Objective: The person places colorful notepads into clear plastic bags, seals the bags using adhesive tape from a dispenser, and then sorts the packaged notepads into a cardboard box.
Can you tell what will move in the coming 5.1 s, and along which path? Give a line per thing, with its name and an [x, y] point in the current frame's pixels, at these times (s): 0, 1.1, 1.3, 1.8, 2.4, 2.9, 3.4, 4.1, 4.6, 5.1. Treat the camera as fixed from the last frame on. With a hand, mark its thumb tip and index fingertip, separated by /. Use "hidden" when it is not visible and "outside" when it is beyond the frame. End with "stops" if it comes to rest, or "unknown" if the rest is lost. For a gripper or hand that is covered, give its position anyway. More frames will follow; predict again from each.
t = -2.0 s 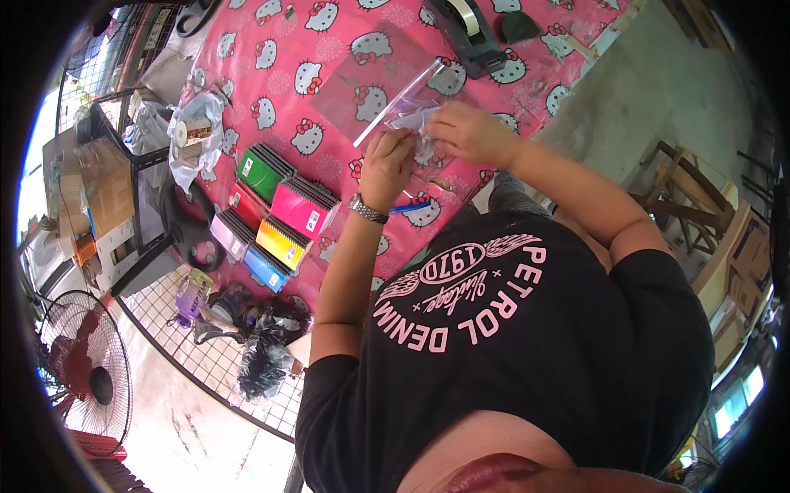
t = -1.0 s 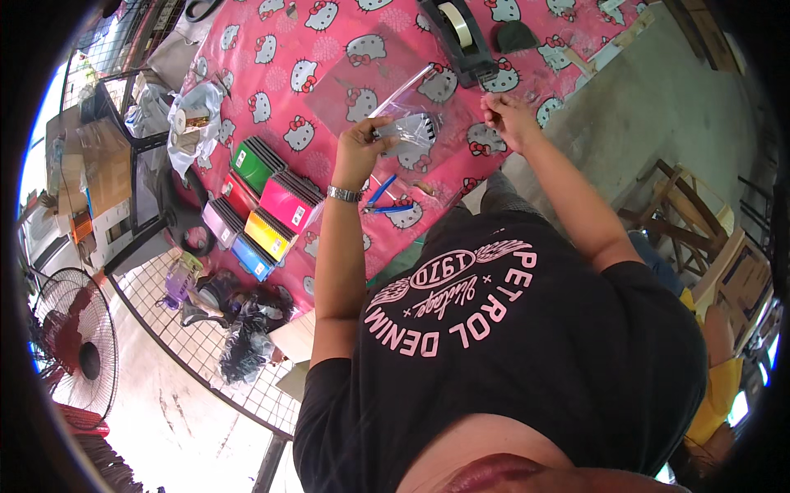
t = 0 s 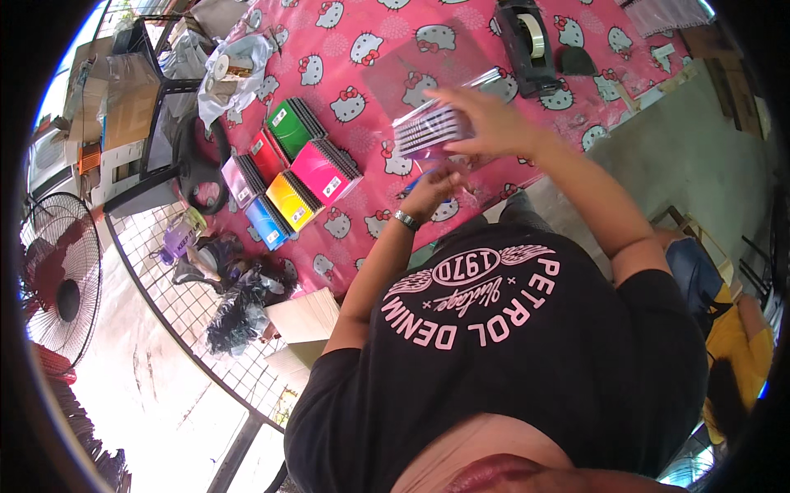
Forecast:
plastic-wrapped pack of notepads: [430, 131] [447, 138] [450, 139] [446, 132] [447, 129] [442, 134] [454, 132] [449, 123] [622, 45] hidden
left hand: [457, 177]/[461, 169] [426, 129]/[432, 116] [427, 124]/[438, 114] [431, 150]/[437, 140] [429, 141]/[421, 131] [422, 133]/[423, 120] [430, 123]/[432, 116] [408, 112]/[411, 94] [585, 88]/[573, 23] [439, 134]/[436, 118]
right hand: [455, 148]/[430, 98] [457, 124]/[448, 114] [455, 125]/[449, 113] [460, 152]/[459, 138] [512, 82]/[514, 75] [545, 70]/[542, 70] [430, 128]/[445, 105] [463, 144]/[461, 103] [628, 75]/[654, 37] unknown

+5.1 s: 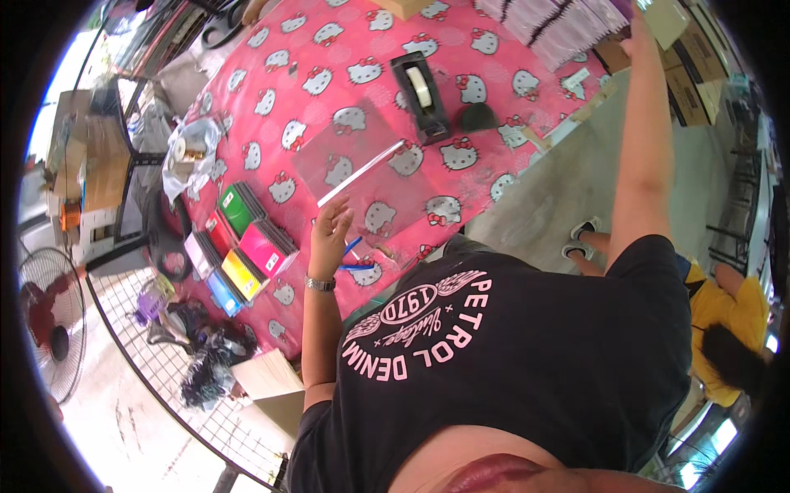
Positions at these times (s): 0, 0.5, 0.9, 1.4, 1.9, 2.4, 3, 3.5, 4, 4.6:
purple spiral notepad: [197, 255] [197, 255] [204, 254] [195, 252] [232, 255] [256, 264] [293, 307] [297, 311] hidden hidden
red spiral notepad: [219, 233] [219, 233] [215, 240] [217, 225] [224, 269] [247, 281] [265, 332] [269, 338] [260, 325] [285, 311]
green spiral notepad: [236, 210] [236, 210] [236, 210] [236, 210] [244, 209] [195, 252] [280, 317] [291, 321] [293, 328] [317, 280]
pink spiral notepad: [263, 249] [263, 249] [263, 249] [263, 249] [263, 249] [263, 249] [275, 246] [265, 267] [262, 303] [319, 310]
yellow spiral notepad: [242, 276] [242, 276] [242, 276] [242, 276] [242, 276] [242, 276] [242, 276] [247, 286] [223, 297] [283, 294]
blue spiral notepad: [223, 293] [223, 293] [223, 293] [223, 293] [223, 293] [223, 293] [223, 293] [223, 293] [223, 293] [246, 306]
left hand: [349, 212]/[347, 198] [221, 266]/[221, 257] [196, 258]/[193, 259] [191, 255]/[187, 251] [217, 272]/[220, 260] [229, 302]/[240, 274] [274, 331]/[275, 319] [280, 336]/[277, 327] [261, 335]/[265, 313] [287, 321]/[302, 301]
right hand: outside [476, 43]/[487, 35] [216, 227]/[223, 216] [219, 214]/[222, 208] [229, 197]/[221, 180] [207, 237]/[198, 210] [265, 241]/[250, 248] [253, 264]/[245, 273] [247, 306]/[247, 310] [235, 304]/[238, 308]

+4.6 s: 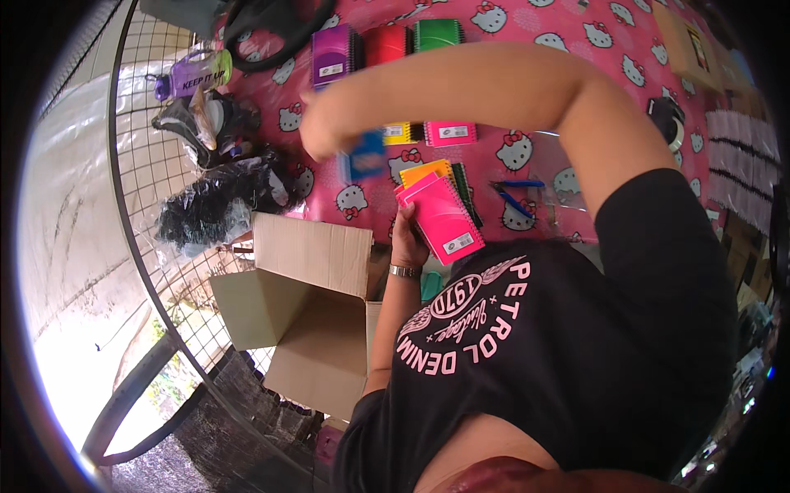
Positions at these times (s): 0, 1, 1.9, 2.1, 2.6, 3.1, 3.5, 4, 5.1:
blue spiral notepad: [364, 153] hidden [594, 132] [582, 131] [583, 135] [589, 134] stops
bundle of six spiral notepads: hidden [584, 164] [598, 134] [585, 132] stops
clear plastic wrapper: hidden [653, 196] [653, 196] [653, 196] [653, 196] [587, 181] [561, 181] [552, 182] [562, 188]
left hand: [399, 206]/[425, 193] [567, 184]/[565, 138] [573, 115]/[560, 99] [563, 114]/[548, 107] [566, 112]/[550, 104] [573, 89]/[568, 86] [551, 111]/[551, 119] [513, 179]/[511, 165] [529, 169]/[533, 162]
right hand: [349, 141]/[341, 148] [570, 185]/[588, 145] [607, 142]/[596, 139] [593, 140]/[593, 146] [615, 156]/[609, 151] [549, 194]/[553, 191] [615, 146]/[601, 143] [548, 195]/[554, 187] [548, 174]/[548, 169]

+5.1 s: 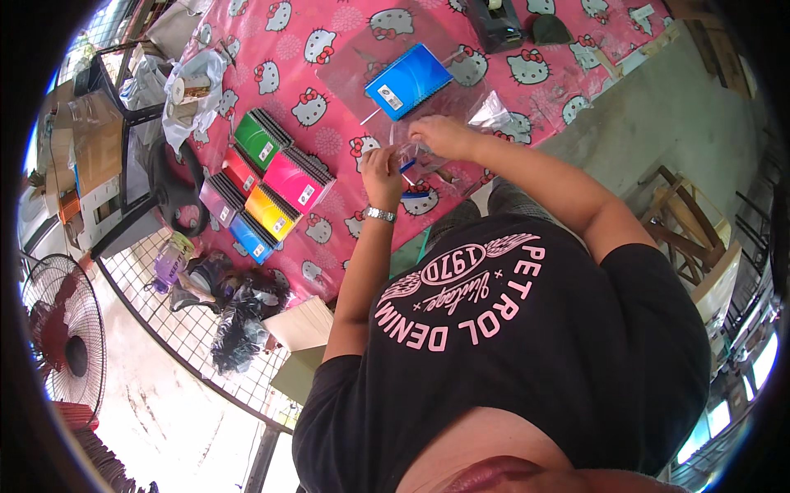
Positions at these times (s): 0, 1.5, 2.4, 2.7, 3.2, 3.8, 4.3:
clear plastic wrapper: [442, 139] [388, 80] [415, 62] [408, 65] [412, 68] [397, 85] [401, 85]
left hand: [397, 154]/[394, 146] [399, 99]/[383, 79] [396, 88]/[396, 83] [394, 89]/[389, 85] [413, 106]/[396, 79] [418, 114]/[402, 90] [366, 75]/[358, 79]
right hand: [414, 143]/[415, 137] [404, 72]/[394, 68] [410, 135]/[404, 101] [442, 83]/[447, 53] [497, 72]/[498, 76] [417, 87]/[415, 70] [410, 104]/[409, 115]

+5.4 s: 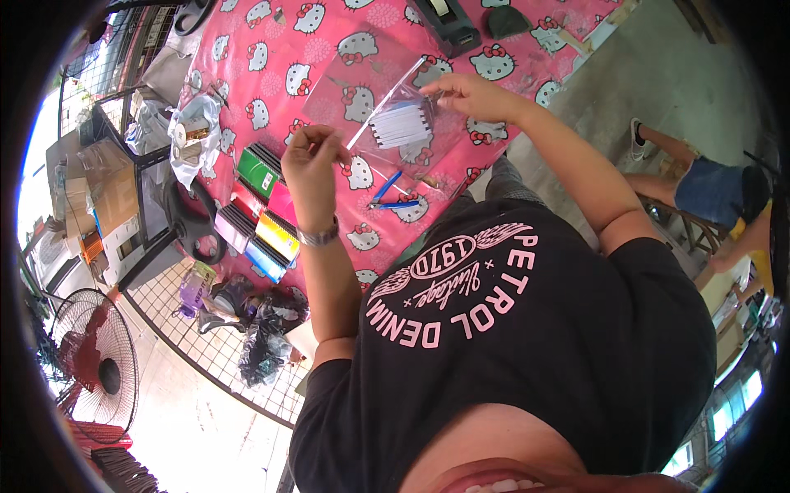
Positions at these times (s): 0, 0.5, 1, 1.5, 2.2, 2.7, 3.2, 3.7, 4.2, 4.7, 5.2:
clear plastic wrapper: [401, 122] [399, 124] [398, 125] [392, 124] [397, 129] [390, 128] [398, 120] [396, 127] [395, 125] [395, 136] [386, 125]
left hand: [336, 134]/[336, 126] [361, 152]/[353, 105] [345, 149]/[340, 148] [368, 148]/[361, 146] [376, 122]/[386, 106] [381, 146]/[384, 131] [386, 134]/[377, 127] [385, 134]/[378, 115] [360, 139]/[348, 127] [387, 159]/[367, 131] [338, 156]/[336, 143]
right hand: [440, 106]/[420, 92] [413, 119]/[396, 98] [420, 120]/[405, 98] [413, 119]/[398, 97] [406, 125]/[402, 110] [406, 144]/[405, 131] [453, 26]/[458, 32] [408, 81]/[418, 83] [387, 127]/[368, 96] [421, 136]/[395, 102] [422, 99]/[407, 86]

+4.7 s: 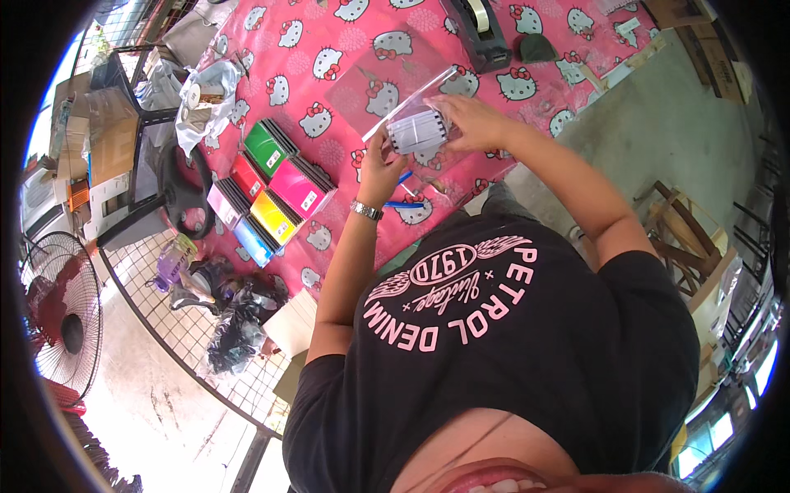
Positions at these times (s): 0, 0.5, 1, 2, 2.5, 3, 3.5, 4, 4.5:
bundle of six spiral notepads: [417, 132] [414, 120] [418, 130] [416, 123] [416, 121] [417, 124] [491, 14] hidden hidden
clear plastic wrapper: [417, 132] [414, 118] [418, 128] [416, 123] [416, 121] [417, 124] [488, 7] hidden hidden
left hand: [405, 153]/[390, 123] [360, 138]/[360, 126] [394, 121]/[398, 104] [402, 138]/[395, 131] [406, 129]/[396, 110] [401, 133]/[393, 108] [386, 109]/[362, 91] [383, 133]/[380, 129] [330, 187]/[330, 182]
right hand: [443, 137]/[426, 99] [455, 100]/[442, 86] [425, 115]/[419, 108] [457, 60]/[461, 63] [495, 83]/[497, 82] [421, 110]/[427, 96] [500, 41]/outside unknown

